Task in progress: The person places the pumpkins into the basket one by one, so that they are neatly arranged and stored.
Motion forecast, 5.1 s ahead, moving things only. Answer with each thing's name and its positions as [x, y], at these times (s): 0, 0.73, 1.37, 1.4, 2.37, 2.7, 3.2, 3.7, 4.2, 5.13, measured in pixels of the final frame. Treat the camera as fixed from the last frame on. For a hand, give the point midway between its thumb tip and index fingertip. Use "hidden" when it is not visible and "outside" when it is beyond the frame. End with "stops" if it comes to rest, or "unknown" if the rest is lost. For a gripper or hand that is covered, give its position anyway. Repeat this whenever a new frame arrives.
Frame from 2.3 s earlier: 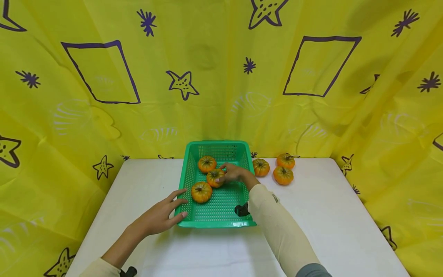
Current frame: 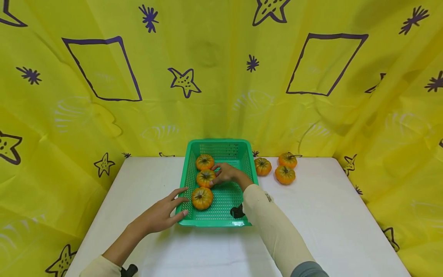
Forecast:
small orange pumpkin: [285, 175] [285, 175] [285, 175] [285, 175] [285, 175] [285, 175] [285, 175] [284, 175] [285, 175] [280, 163]
right hand: [214, 177] [213, 178] [215, 167] [215, 166] [249, 147] [272, 151] [290, 163] [292, 171] [291, 172] [283, 160]

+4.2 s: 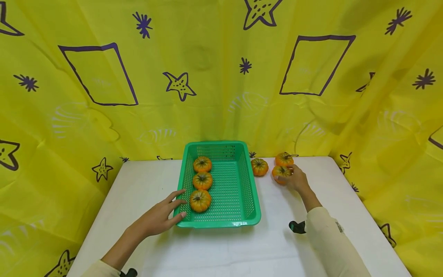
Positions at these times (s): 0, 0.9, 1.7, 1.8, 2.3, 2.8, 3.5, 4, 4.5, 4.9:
small orange pumpkin: [281, 175] [276, 163] [260, 152] [258, 151] [247, 150] [237, 151] [230, 154] [225, 157] [223, 162] [223, 165]
right hand: [287, 172] [279, 160] [263, 149] [262, 148] [251, 146] [241, 148] [233, 151] [229, 154] [226, 158] [227, 161]

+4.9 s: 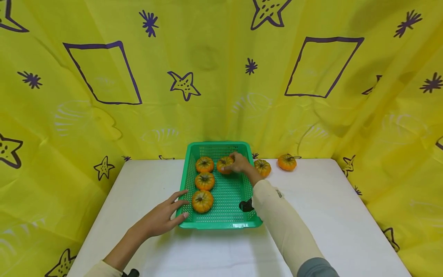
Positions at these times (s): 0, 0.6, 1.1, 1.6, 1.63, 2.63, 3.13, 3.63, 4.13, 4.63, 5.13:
right hand: [230, 162] [230, 163] [229, 163] [230, 163] [230, 163] [229, 164] [230, 163] [228, 158] [223, 148] [228, 145] [248, 151]

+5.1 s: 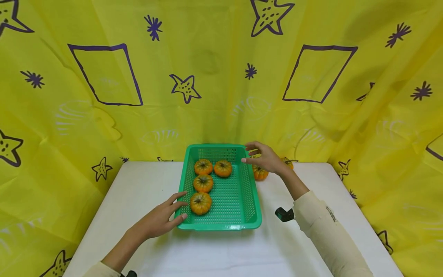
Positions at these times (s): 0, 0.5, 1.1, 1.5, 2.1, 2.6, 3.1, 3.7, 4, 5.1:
small orange pumpkin: [260, 172] [260, 172] [260, 172] [260, 172] [260, 171] [260, 171] [260, 171] [260, 173] [261, 172] [263, 163]
right hand: [247, 153] [261, 160] [265, 164] [264, 167] [262, 168] [262, 169] [264, 169] [263, 170] [265, 169] [268, 161]

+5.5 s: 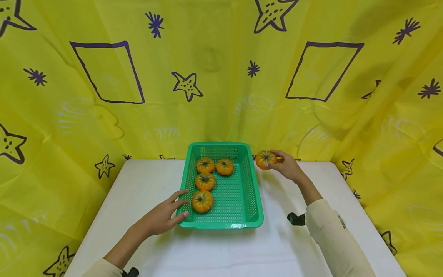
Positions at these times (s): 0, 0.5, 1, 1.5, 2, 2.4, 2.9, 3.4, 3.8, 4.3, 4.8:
small orange pumpkin: [266, 160] [261, 158] [253, 156] [246, 157] [238, 158] [230, 161] [224, 169] [225, 177] [225, 180] stops
right hand: [271, 158] [266, 155] [259, 154] [251, 155] [243, 156] [234, 158] [228, 165] [227, 173] [227, 176] [227, 178] [228, 180]

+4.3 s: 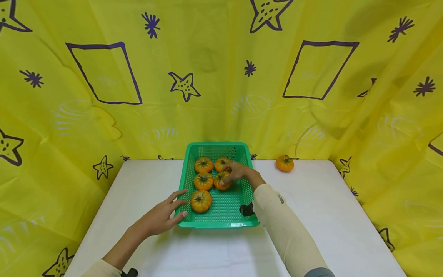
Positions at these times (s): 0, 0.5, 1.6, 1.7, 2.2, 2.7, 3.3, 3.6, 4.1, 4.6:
right hand: [225, 177] [226, 179] [228, 180] [228, 180] [228, 180] [228, 175] [239, 158] [257, 153] [283, 154] [293, 159]

